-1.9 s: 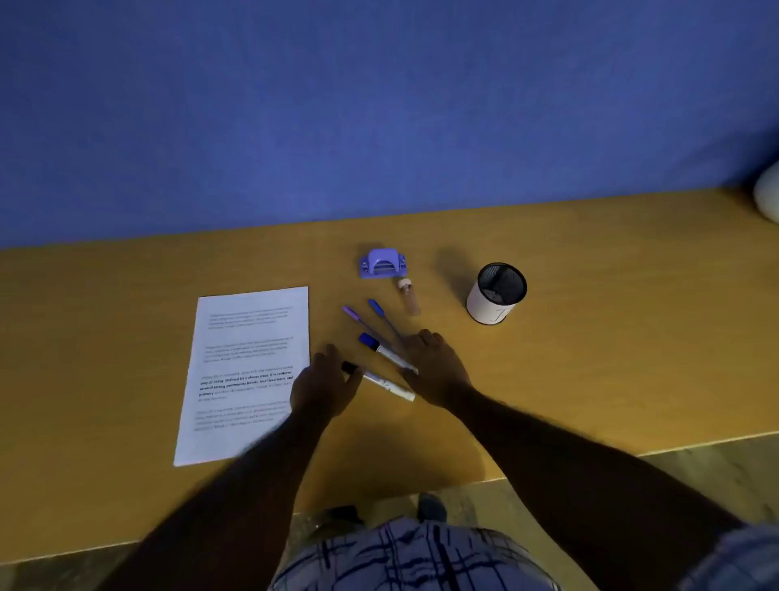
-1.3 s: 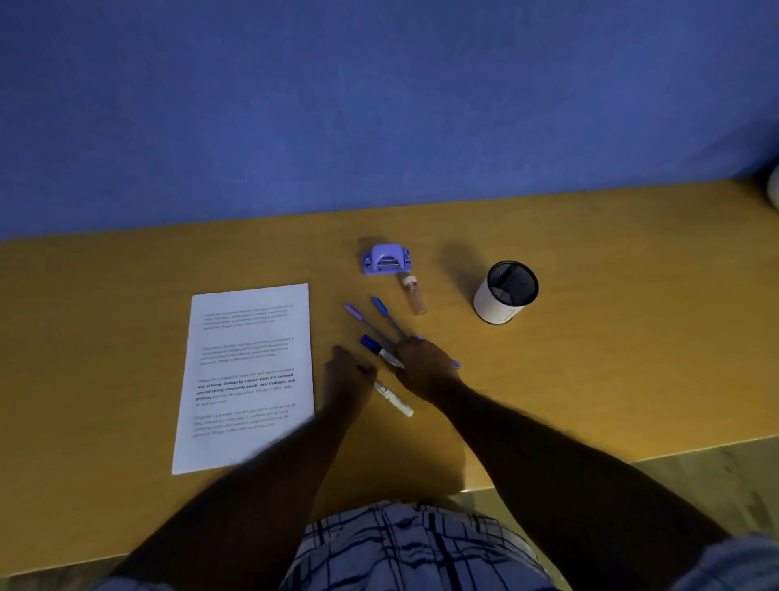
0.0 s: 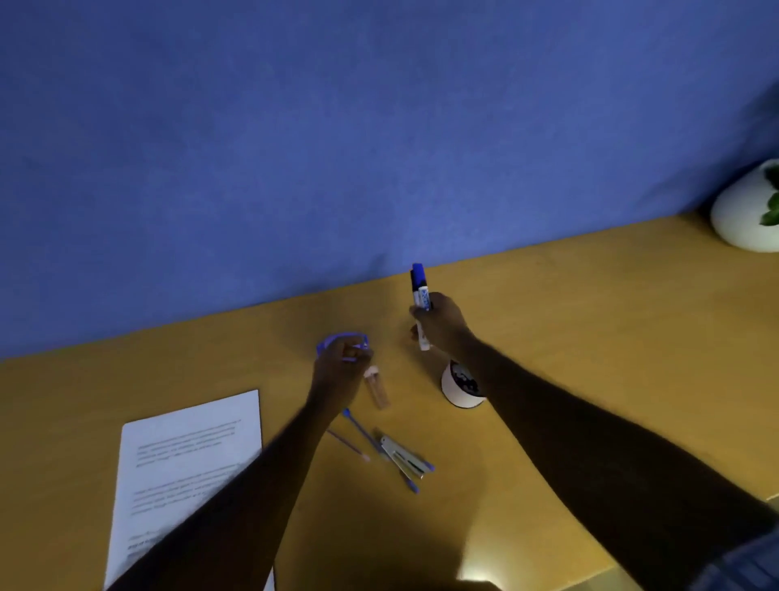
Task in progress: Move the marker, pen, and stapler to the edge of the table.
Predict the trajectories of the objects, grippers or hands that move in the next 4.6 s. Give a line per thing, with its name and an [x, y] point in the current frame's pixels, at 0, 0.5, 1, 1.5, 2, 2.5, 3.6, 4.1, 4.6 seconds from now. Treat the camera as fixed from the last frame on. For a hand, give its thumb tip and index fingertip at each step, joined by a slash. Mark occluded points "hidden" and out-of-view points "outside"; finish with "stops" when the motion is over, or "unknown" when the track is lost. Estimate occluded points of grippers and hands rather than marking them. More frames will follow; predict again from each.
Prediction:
white marker with black cap: [416, 302] [424, 294] [430, 287] [437, 295] [436, 293] [429, 293] stops
white marker with blue cap: [422, 302] [440, 287] [435, 287] [445, 285] [442, 280] [444, 294] stops
blue ballpoint pen: [364, 433] [364, 433] [364, 433] [364, 433] [364, 433] [364, 433] [337, 405] [383, 342] [449, 278]
purple-capped pen: [343, 441] [343, 441] [343, 441] [343, 441] [343, 441] [342, 439] [340, 428] [388, 361] [453, 292]
left hand: [368, 356]/[363, 343] [376, 358]/[374, 348] [380, 360]/[377, 351] [381, 367]/[379, 356] [381, 372]/[378, 362] [336, 409]/[336, 405] [337, 424]/[341, 435] [375, 371]/[382, 364] [379, 385]/[381, 377]
right hand: [414, 309]/[417, 310] [439, 296]/[441, 297] [431, 287]/[444, 285] [442, 278]/[450, 284] [427, 287]/[447, 274] [376, 314]/[379, 298] [339, 412]/[344, 417] [389, 358]/[384, 355] [452, 287]/[454, 292]

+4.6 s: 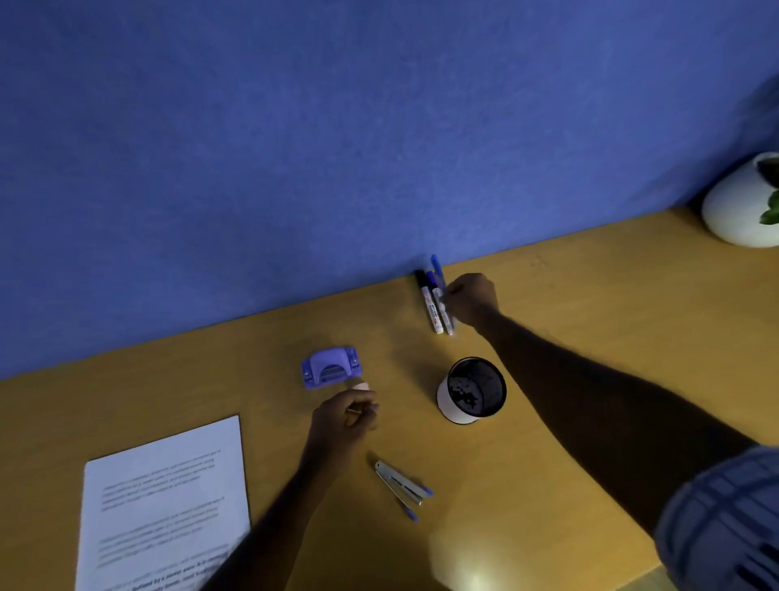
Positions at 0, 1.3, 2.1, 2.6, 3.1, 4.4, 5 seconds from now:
white marker with black cap: [430, 302] [430, 302] [421, 302] [397, 298] stops
purple-capped pen: [447, 301] [451, 316] hidden hidden hidden hidden hidden
small blue and silver stapler: [402, 486] [402, 486] [402, 486] [402, 486] [402, 486] [407, 347] [459, 289]
small clear bottle with pink cap: [363, 390] [363, 390] [363, 390] [363, 390] [361, 403] [341, 431] [373, 375]
left hand: [372, 409]/[374, 398] [349, 434]/[351, 420] [343, 436]/[344, 423] [346, 439]/[347, 427] [335, 453]/[337, 443] [350, 417]/[350, 417] [381, 370]/[381, 364]
right hand: [446, 295]/[448, 300] [447, 302]/[455, 306] [418, 310]/[443, 291] [383, 310]/[400, 279] [353, 410]/[377, 402] [397, 347]/[417, 351] [454, 293]/[467, 288]

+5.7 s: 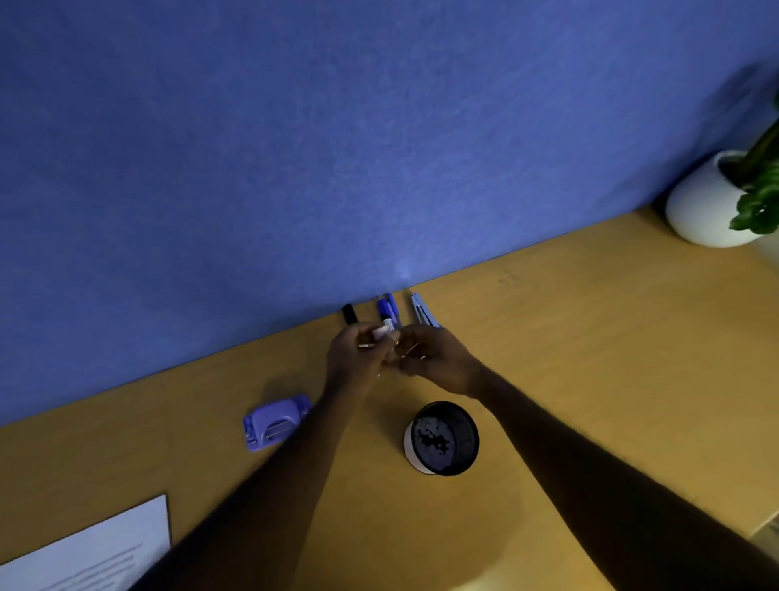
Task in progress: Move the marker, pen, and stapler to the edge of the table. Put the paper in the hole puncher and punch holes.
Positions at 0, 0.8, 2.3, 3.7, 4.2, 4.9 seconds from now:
white marker with black cap: [352, 318] [365, 339] stops
small clear bottle with pink cap: [392, 338] [412, 337] stops
stack of printed paper: [103, 554] [103, 554] [103, 554] outside outside outside
left hand: [395, 334]/[386, 329] [378, 358]/[359, 337] [366, 375]/[342, 340] outside outside outside
right hand: [395, 365]/[389, 350] [410, 332]/[423, 330] [411, 342]/[426, 302] outside outside outside

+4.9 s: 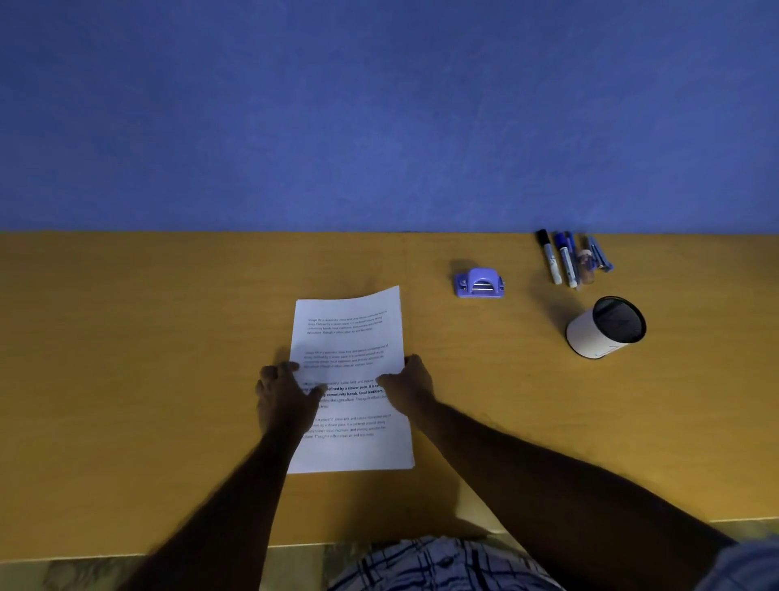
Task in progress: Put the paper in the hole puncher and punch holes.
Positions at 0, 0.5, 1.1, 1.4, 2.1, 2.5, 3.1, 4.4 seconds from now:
stack of printed paper: [351, 381] [360, 378] [444, 343] [457, 350] [478, 354] [482, 344] [478, 341] [474, 330]
left hand: [325, 388]/[295, 368] [313, 374]/[284, 365] [411, 391]/[409, 377] [410, 396]/[401, 370] [408, 360]/[416, 351] [419, 349]/[424, 344] [416, 345]/[411, 337] [415, 340]/[409, 332]
right hand: [381, 379]/[394, 369] [406, 375]/[401, 364] [479, 372]/[477, 358] [507, 372]/[508, 354] [553, 366]/[540, 365] [554, 356]/[544, 356] [553, 352]/[549, 343] [517, 333]/[528, 315]

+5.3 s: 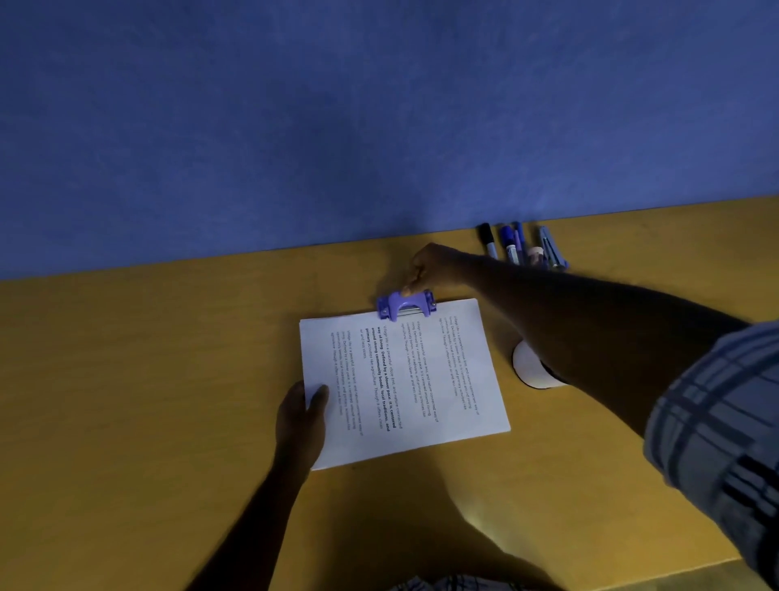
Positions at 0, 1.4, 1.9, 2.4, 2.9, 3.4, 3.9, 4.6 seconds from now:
stack of printed paper: [399, 379] [401, 379] [399, 383] [400, 390] [399, 392] [404, 392] [408, 392] [399, 383]
left hand: [324, 387]/[327, 389] [324, 386]/[324, 390] [326, 386]/[326, 391] [335, 408]/[334, 402] [331, 405]/[328, 396] [331, 402]/[330, 394] [330, 402]/[331, 396] [318, 387]/[316, 385]
right hand: [403, 297]/[416, 288] [404, 294]/[412, 262] [436, 340]/[449, 317] [457, 425]/[473, 380] [425, 343]/[442, 298] [421, 324]/[412, 286] stops

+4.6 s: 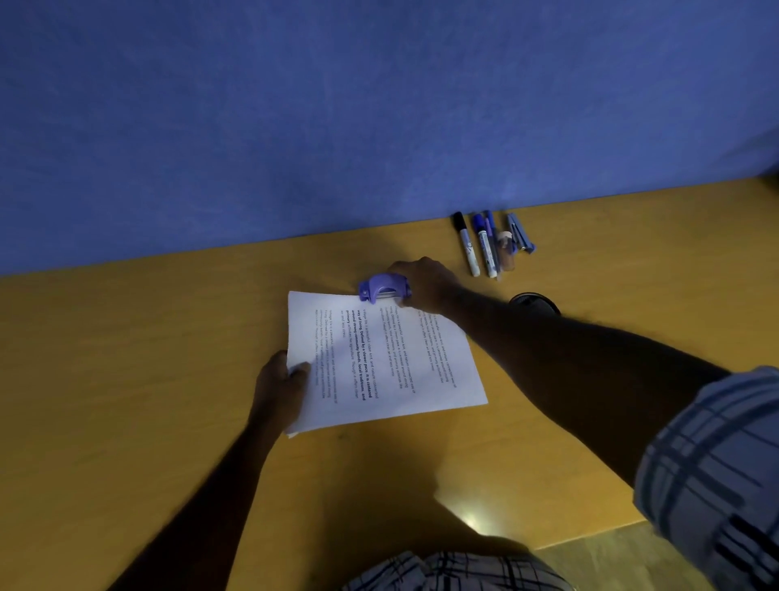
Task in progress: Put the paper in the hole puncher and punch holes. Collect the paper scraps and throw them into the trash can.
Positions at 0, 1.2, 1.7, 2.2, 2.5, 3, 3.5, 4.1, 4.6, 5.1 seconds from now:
stack of printed paper: [381, 358] [381, 359] [380, 359] [383, 362] [382, 378] [378, 394] [393, 391] [422, 389] [411, 394] [390, 350]
purple hole puncher: [385, 288] [384, 285] [383, 285] [381, 285] [382, 290] [376, 301] [376, 301] [376, 301] hidden hidden
left hand: [304, 363]/[303, 363] [311, 369]/[308, 371] [311, 369]/[308, 368] [310, 372]/[309, 369] [307, 385]/[306, 386] [301, 401]/[299, 397] [316, 425]/[319, 406] [301, 402]/[305, 379] [333, 388]/[338, 392] [335, 373]/[334, 347]
right hand: [397, 304]/[392, 272] [387, 280]/[398, 268] unknown

